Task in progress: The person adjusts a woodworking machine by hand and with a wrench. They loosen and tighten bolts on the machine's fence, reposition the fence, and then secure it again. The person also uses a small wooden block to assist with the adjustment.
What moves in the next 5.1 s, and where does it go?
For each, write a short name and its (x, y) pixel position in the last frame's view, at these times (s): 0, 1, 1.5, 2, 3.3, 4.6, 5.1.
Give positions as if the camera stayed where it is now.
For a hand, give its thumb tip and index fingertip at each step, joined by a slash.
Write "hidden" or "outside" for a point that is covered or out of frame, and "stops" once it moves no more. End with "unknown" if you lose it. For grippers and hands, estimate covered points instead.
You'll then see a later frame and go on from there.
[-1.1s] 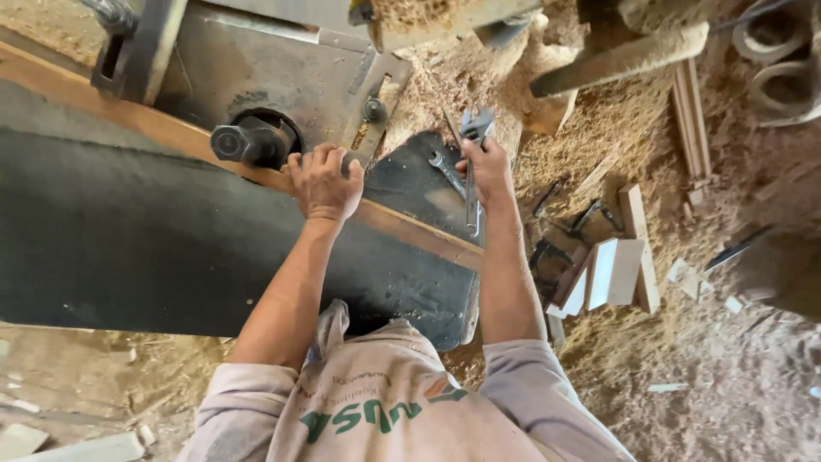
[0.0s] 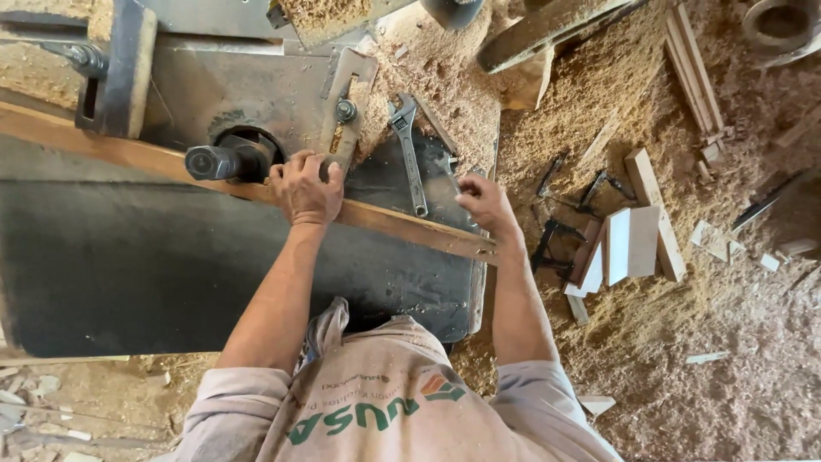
large adjustable wrench: (409, 153) (409, 153) (408, 152) (487, 148) (520, 147) (493, 146) (493, 146)
small open-end wrench: (455, 181) (497, 156) hidden hidden hidden hidden hidden
left hand: (336, 167)/(323, 160) (333, 163)/(321, 159) (330, 161)/(318, 160) (324, 174)/(313, 173) (329, 166)/(318, 159) (418, 307)/(420, 284) (437, 325)/(447, 304)
right hand: (455, 202)/(455, 187) (495, 140)/(494, 149) (402, 162)/(420, 149) (488, 158)/(487, 146) (524, 142)/(519, 142) (411, 414)/(410, 412) (479, 362)/(475, 366)

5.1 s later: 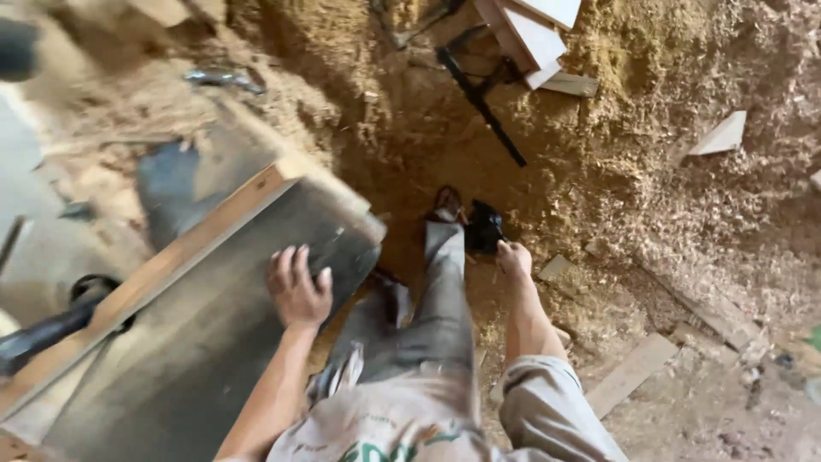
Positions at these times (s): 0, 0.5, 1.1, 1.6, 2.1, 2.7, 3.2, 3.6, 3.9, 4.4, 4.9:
dark metal bar clamp: (477, 99) (486, 100) (473, 100) (416, 193) (310, 365) (262, 345) (214, 384) stops
left hand: (328, 267)/(305, 245) (335, 251)/(306, 232) (339, 254)/(307, 235) (320, 268)/(295, 242) (174, 356)/(142, 343) (69, 345)/(59, 332) (88, 348)/(64, 332) stops
right hand: (494, 240)/(499, 245) (512, 162)/(533, 158) (477, 172)/(485, 176) unknown

